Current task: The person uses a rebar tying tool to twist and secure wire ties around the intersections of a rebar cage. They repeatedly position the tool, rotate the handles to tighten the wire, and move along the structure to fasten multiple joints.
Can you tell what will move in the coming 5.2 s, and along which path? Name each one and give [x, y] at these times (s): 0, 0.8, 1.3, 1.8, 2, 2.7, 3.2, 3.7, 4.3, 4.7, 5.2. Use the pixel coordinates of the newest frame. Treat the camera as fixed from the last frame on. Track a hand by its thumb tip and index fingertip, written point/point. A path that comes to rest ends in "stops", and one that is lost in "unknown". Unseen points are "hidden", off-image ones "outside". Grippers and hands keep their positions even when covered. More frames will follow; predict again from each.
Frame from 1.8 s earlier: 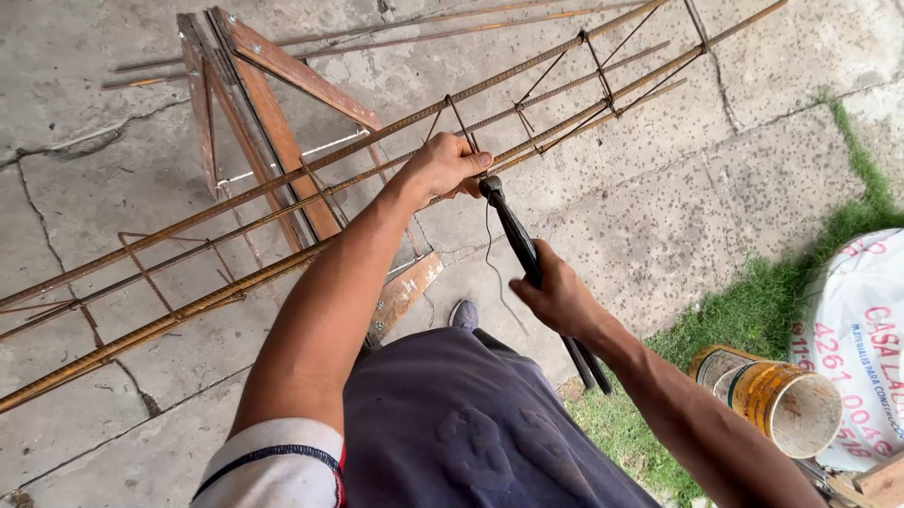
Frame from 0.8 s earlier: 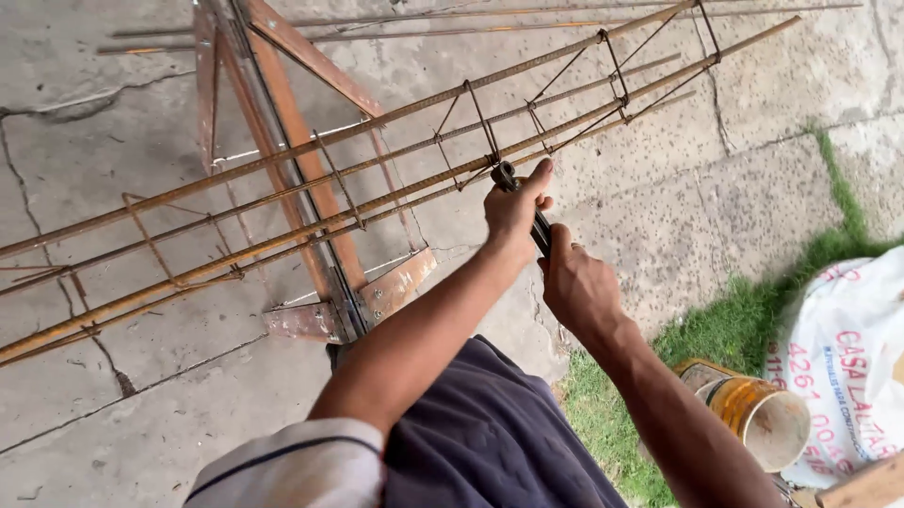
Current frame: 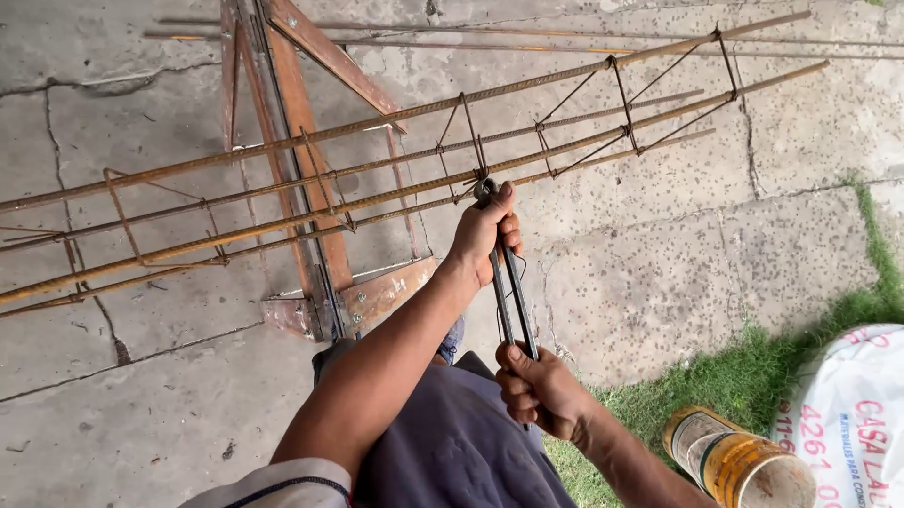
long black tying pincers: [507, 279] [506, 282] [494, 293] [501, 294] [501, 303] [515, 309] [495, 298] [513, 294] [516, 324] [572, 335] [359, 306]
thin piece of tie wire: [520, 275] [517, 284] [509, 291] [491, 304] [484, 309] [520, 302] [499, 297] [517, 286] [383, 371] [284, 434] outside
left hand: [510, 183]/[504, 217] [521, 209]/[498, 222] [505, 215]/[495, 220] [515, 198]/[505, 224] [513, 195]/[506, 216] [521, 202]/[509, 223] [503, 209]/[497, 220] [505, 198]/[502, 235] [477, 293]/[492, 291] [198, 335]/[228, 316] [55, 424]/[112, 406]
right hand: [505, 347]/[520, 374] [500, 355]/[508, 358] [520, 380]/[498, 370] [484, 383]/[487, 357] [529, 385]/[491, 352] [547, 379]/[508, 353] [494, 388]/[493, 379] [533, 378]/[524, 347] [542, 412]/[514, 385] [551, 428]/[530, 412] [333, 335]/[325, 320]

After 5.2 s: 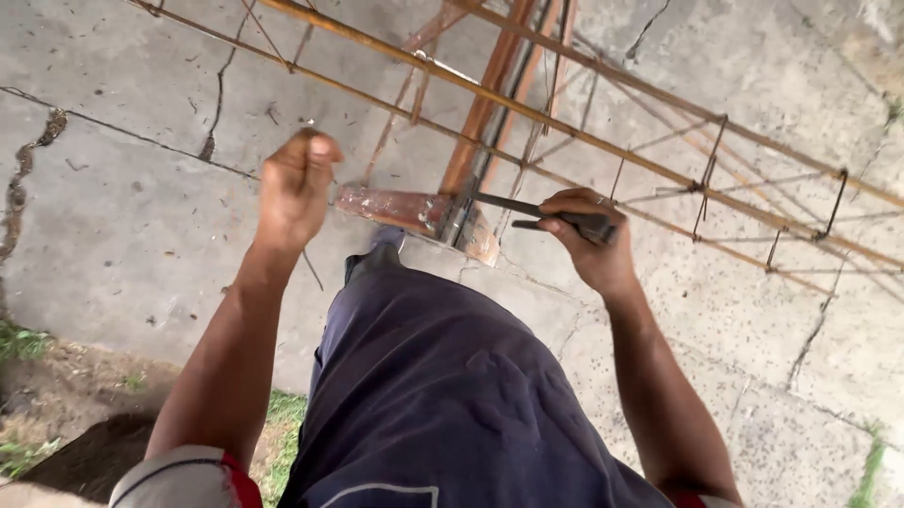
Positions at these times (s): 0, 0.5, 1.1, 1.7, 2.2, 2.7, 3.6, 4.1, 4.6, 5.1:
long black tying pincers: [558, 217] [499, 184] [470, 190] [446, 195] stops
thin piece of tie wire: [308, 262] [270, 165] [417, 134] [556, 225] [575, 138] [679, 217] [567, 204] [577, 193] [573, 227] [629, 235]
left hand: [317, 136]/[338, 157] [308, 42]/[317, 82] [375, 22]/[420, 57] [511, 126]/[558, 154] [578, 147]/[618, 177] [636, 193]/[619, 186] [526, 225]/[544, 234] [534, 228]/[558, 241] [524, 252]/[544, 266] [565, 275]/[564, 281]
right hand: [540, 222]/[541, 207] [485, 176]/[484, 164] [399, 186]/[413, 147] [545, 285]/[530, 282] [601, 305]/[606, 303] [689, 303]/[687, 294] [609, 204]/[619, 204] [614, 161]/[619, 162] [633, 189]/[636, 169] [609, 238]/[588, 242]

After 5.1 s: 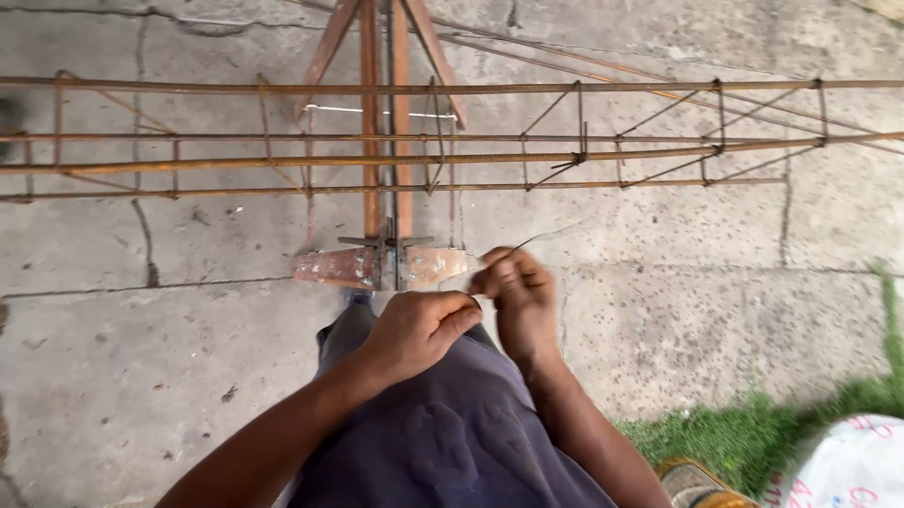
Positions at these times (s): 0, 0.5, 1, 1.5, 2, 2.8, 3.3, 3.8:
thin piece of tie wire: [520, 246] [497, 283] [493, 229] [460, 149] [453, 142] [477, 269] [437, 286] [443, 264]
long rusty rebar cage: [410, 138] [408, 134] [411, 145] [417, 151] [401, 158] [401, 158] [403, 169] [407, 160]
left hand: [476, 307]/[481, 309] [450, 142]/[426, 166] [454, 152]/[438, 167] [453, 145]/[427, 170] [436, 156]/[425, 143] [238, 109]/[241, 36] [250, 84]/[277, 80] [254, 171]/[235, 166]
right hand: [503, 256]/[488, 266] [519, 291]/[502, 293] [486, 248]/[481, 245] [457, 176]/[453, 169] [452, 170]/[444, 168] [478, 289]/[475, 289] [438, 304]/[434, 304] [449, 273]/[446, 273]

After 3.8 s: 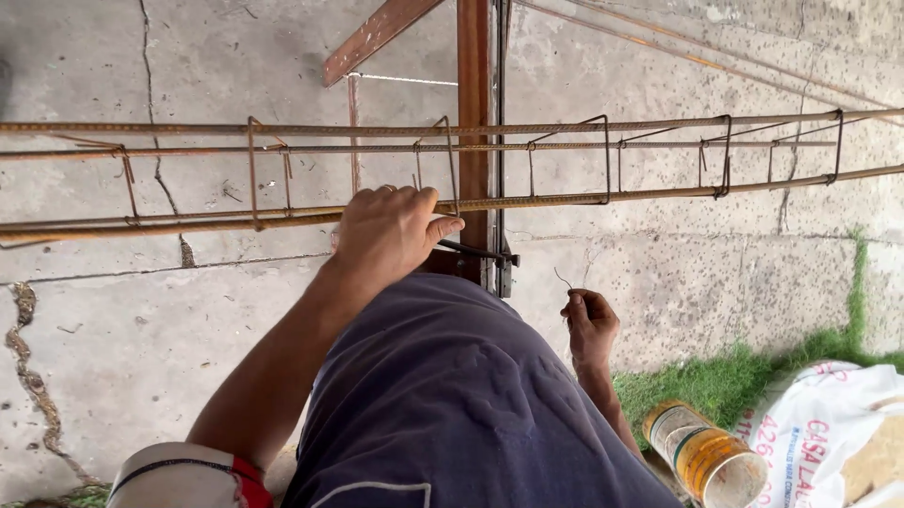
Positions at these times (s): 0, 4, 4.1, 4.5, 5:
thin piece of tie wire: [568, 282] hidden hidden outside outside
long rusty rebar cage: [508, 165] [488, 149] stops
left hand: [458, 230]/[423, 216] outside outside outside outside

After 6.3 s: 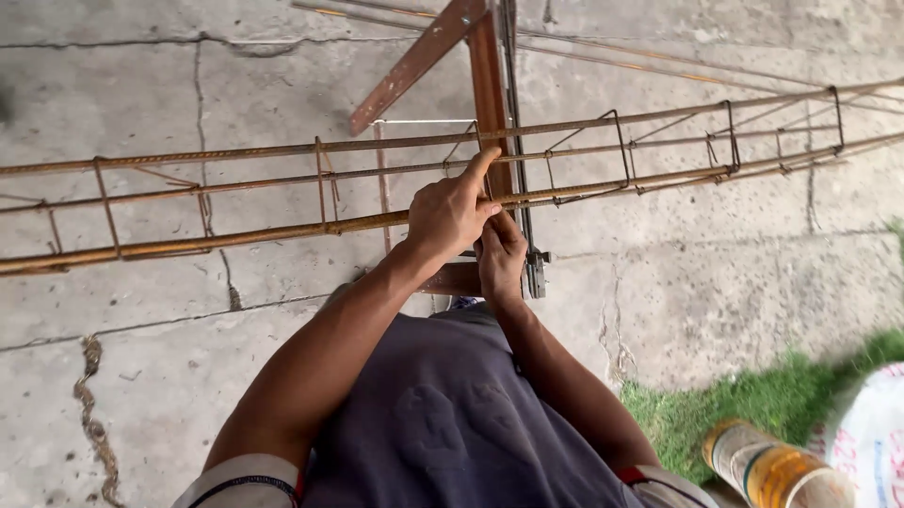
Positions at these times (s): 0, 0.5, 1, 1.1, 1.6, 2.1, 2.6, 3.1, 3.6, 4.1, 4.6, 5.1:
thin piece of tie wire: [516, 235] [489, 201] [491, 189] [498, 189] [498, 188] [496, 188] [496, 198] [485, 215] [484, 216] [475, 207] [482, 205] [483, 206]
left hand: [492, 206]/[493, 152] [505, 210]/[505, 180] [490, 202]/[497, 185] [496, 208]/[507, 185] [500, 201]/[505, 189] [494, 194]/[498, 190] [507, 175]/[496, 197] [495, 224]/[494, 143] [491, 224]/[454, 148] [444, 209]/[446, 213] [475, 200]/[472, 182] [479, 204]/[478, 188]
right hand: [483, 222]/[483, 202] [483, 213]/[479, 204] [494, 207]/[484, 221] [495, 208]/[485, 222] [491, 214]/[482, 234] [496, 206]/[485, 229] [494, 207]/[480, 216] [490, 216]/[480, 231] [490, 214]/[478, 228] [486, 208]/[478, 227] [485, 205]/[476, 221] [489, 204]/[491, 210]

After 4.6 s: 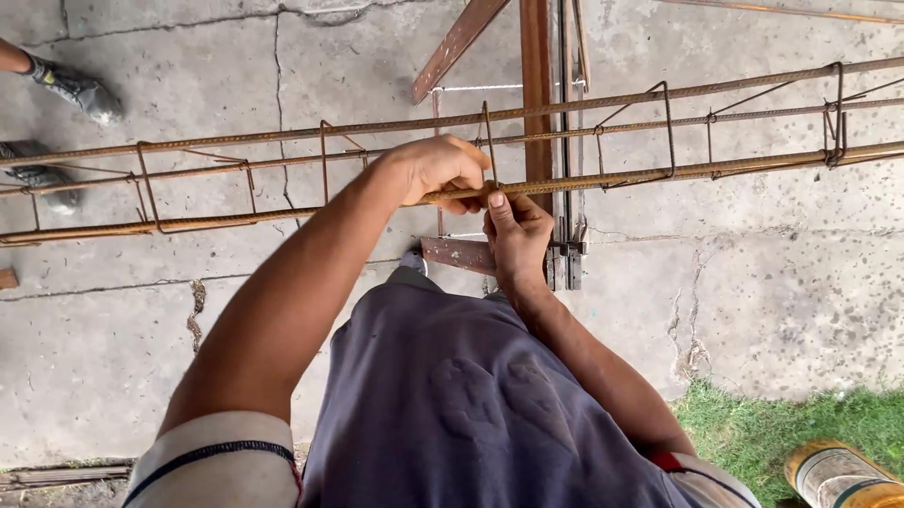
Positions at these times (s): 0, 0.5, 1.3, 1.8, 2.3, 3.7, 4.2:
thin piece of tie wire: [493, 189] [493, 191] [495, 191] [490, 193] [501, 204] [503, 215] [500, 212]
long rusty rebar cage: [530, 148] [530, 148] [530, 148] [530, 148] [530, 148] [525, 163] [481, 171]
left hand: [481, 185]/[489, 163] [490, 188]/[491, 170] [496, 201]/[492, 176] [480, 161]/[482, 156] [515, 203]/[506, 207] [509, 202]/[486, 210] [510, 202]/[487, 204]
right hand: [496, 189]/[486, 206] [497, 190]/[501, 195] [497, 190]/[502, 196] [497, 194]/[501, 201] [502, 202]/[507, 207] [492, 229]/[498, 238] [491, 228]/[486, 242]

